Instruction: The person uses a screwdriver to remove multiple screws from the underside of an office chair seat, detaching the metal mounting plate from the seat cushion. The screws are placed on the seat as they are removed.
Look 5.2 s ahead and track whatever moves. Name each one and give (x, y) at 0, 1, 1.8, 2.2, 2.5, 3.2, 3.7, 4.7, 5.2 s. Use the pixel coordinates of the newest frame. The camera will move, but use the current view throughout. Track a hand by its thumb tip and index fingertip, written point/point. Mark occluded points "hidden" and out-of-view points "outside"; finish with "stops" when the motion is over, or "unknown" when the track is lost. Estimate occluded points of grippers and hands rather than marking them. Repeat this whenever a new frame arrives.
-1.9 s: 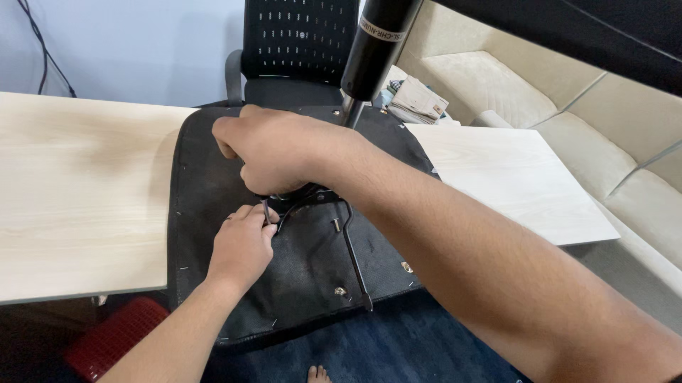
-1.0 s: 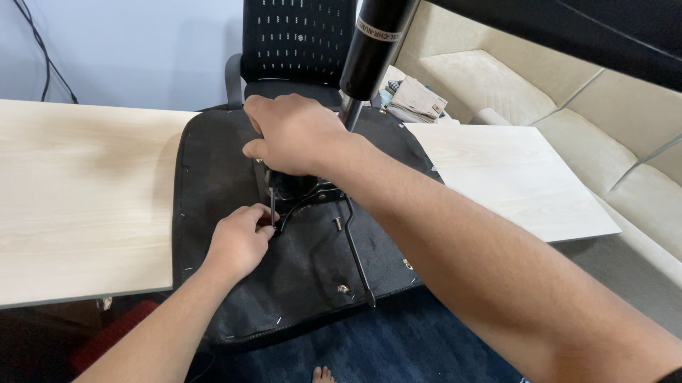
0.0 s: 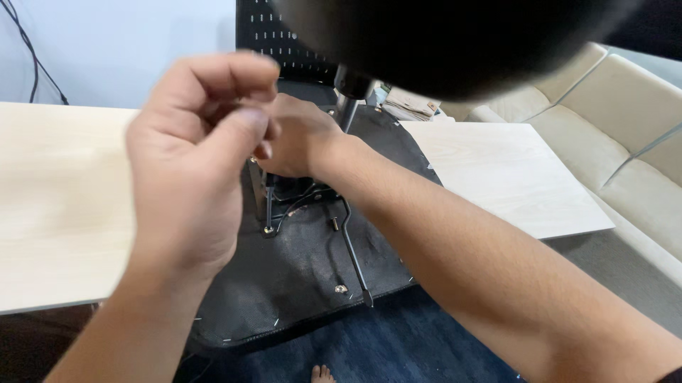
left hand: (255, 118)/(260, 88) (266, 222)/(265, 215) (264, 224)/(264, 213) (262, 225)/(265, 215) (259, 228)/(265, 213) (267, 220)/(267, 216) stops
right hand: (262, 154)/(266, 145) (235, 140)/(251, 125) (263, 151)/(269, 137) (267, 149)/(265, 143) (247, 147)/(253, 132) (276, 159)/(265, 138) (248, 149)/(244, 135) (261, 148)/(246, 138) (281, 159)/(264, 139)

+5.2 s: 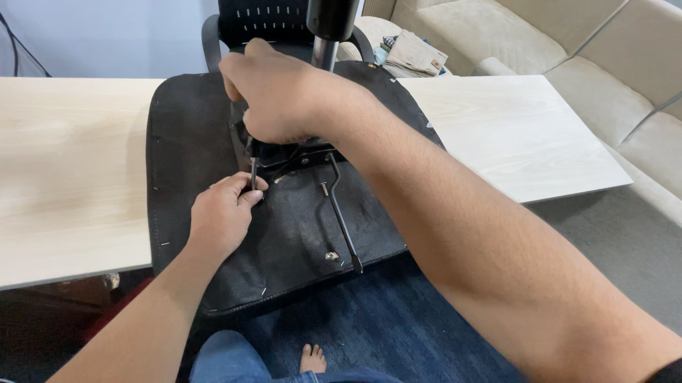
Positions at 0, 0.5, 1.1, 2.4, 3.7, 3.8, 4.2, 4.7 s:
black-handled screwdriver: (254, 152) (247, 153) (250, 152) (259, 151) (251, 163) (254, 167) (252, 176) (250, 179)
left hand: (260, 192)/(262, 186) (257, 193)/(262, 188) (257, 193)/(260, 188) (288, 162)/(251, 146) (263, 150)/(251, 134) (260, 148)/(256, 129) (264, 153)/(254, 133) (262, 155)/(250, 133)
right hand: (267, 118)/(247, 96) (243, 112)/(230, 91) (226, 113)/(237, 94) (238, 106)/(263, 80) (262, 126)/(249, 98) (253, 128)/(232, 105) (230, 135)/(233, 92) (240, 131)/(232, 88)

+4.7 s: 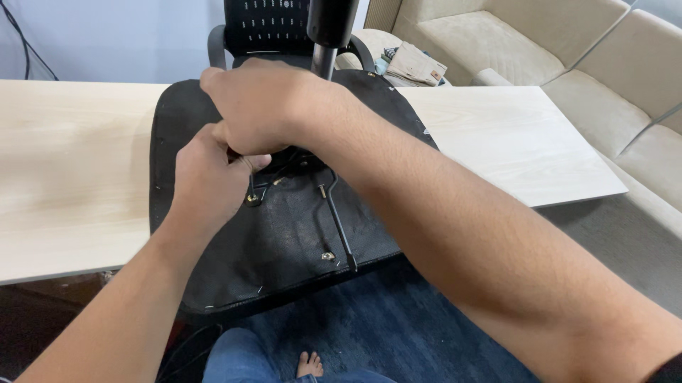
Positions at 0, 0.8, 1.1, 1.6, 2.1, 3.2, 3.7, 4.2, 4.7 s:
black-handled screwdriver: (250, 179) (249, 173) (244, 148) (243, 142) (243, 143) (238, 146) (234, 138) (248, 148) (251, 153)
left hand: (263, 156)/(251, 135) (253, 148)/(250, 133) (260, 153)/(251, 143) (257, 148)/(252, 132) (256, 152)/(252, 134) (260, 151)/(249, 144) (254, 144)/(242, 132) (248, 193)/(237, 161) (236, 210)/(241, 194)
right hand: (241, 132)/(235, 91) (227, 122)/(234, 96) (254, 141)/(240, 111) (250, 131)/(239, 111) (244, 130)/(241, 107) (227, 124)/(244, 97) (241, 123)/(237, 94) (259, 122)/(244, 103) (249, 127)/(240, 99)

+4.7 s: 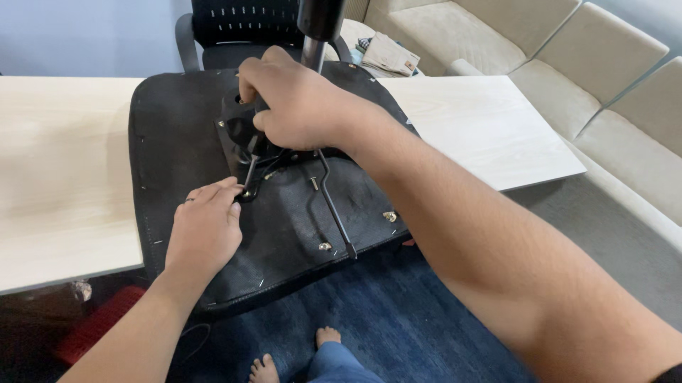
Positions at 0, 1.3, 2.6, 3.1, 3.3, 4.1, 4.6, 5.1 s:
black-handled screwdriver: (257, 146) (244, 185) (242, 181) (238, 161) (250, 141) (254, 146) (243, 158) (245, 167)
left hand: (236, 204)/(240, 188) (257, 191)/(241, 179) (236, 198)/(239, 188) (234, 197)/(240, 188) (234, 195)/(240, 189) (253, 194)/(243, 190) (249, 194)/(237, 188) (246, 198)/(239, 190)
right hand: (255, 120)/(245, 92) (246, 139)/(233, 104) (222, 142)/(195, 128) (213, 117)/(200, 90) (231, 99)/(250, 87) (268, 123)/(243, 86) (228, 120)/(225, 85) (226, 122)/(237, 97)

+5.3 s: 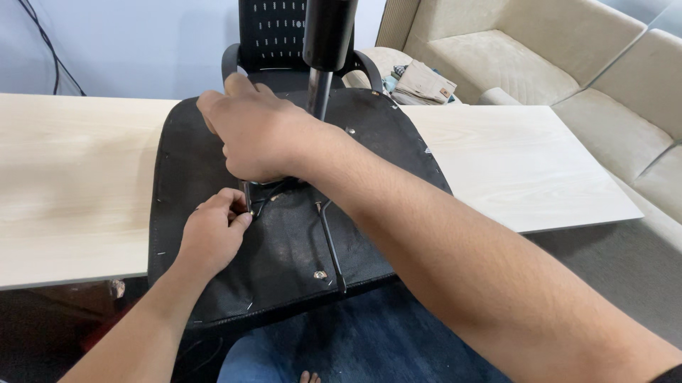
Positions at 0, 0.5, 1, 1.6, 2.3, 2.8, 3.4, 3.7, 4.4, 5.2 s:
black-handled screwdriver: (246, 187) (248, 183) (258, 179) (266, 170) (261, 157) (251, 169) (245, 170) (247, 171) (255, 172) (248, 190)
left hand: (249, 216)/(244, 206) (249, 217)/(245, 204) (248, 218)/(246, 204) (247, 217)/(246, 205) (254, 202)/(247, 208) (252, 202)/(248, 203) (251, 203)/(253, 203) (251, 207)/(252, 201) (243, 215)/(248, 199) (241, 213)/(250, 200)
right hand: (236, 142)/(222, 121) (249, 144)/(226, 99) (269, 138)/(274, 124) (287, 151)/(273, 120) (266, 135)/(249, 113) (253, 139)/(250, 123) (246, 129)/(247, 123) (241, 134)/(237, 110) (262, 147)/(252, 120) (254, 151)/(238, 147)

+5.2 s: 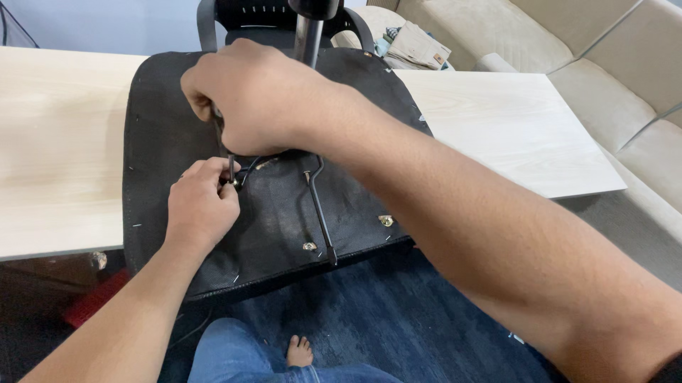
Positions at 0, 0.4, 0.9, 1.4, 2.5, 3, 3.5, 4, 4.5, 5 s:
black-handled screwdriver: (230, 160) (227, 164) (228, 160) (236, 151) (238, 137) (238, 150) (269, 136) (248, 144) (264, 151) (257, 161)
right hand: (235, 114)/(216, 108) (202, 110)/(217, 97) (226, 122)/(225, 105) (219, 115)/(238, 91) (248, 124)/(232, 91) (242, 129)/(247, 96) (289, 134)/(293, 102) (265, 131)/(263, 112) (287, 145)/(265, 108) (267, 149)/(273, 122)

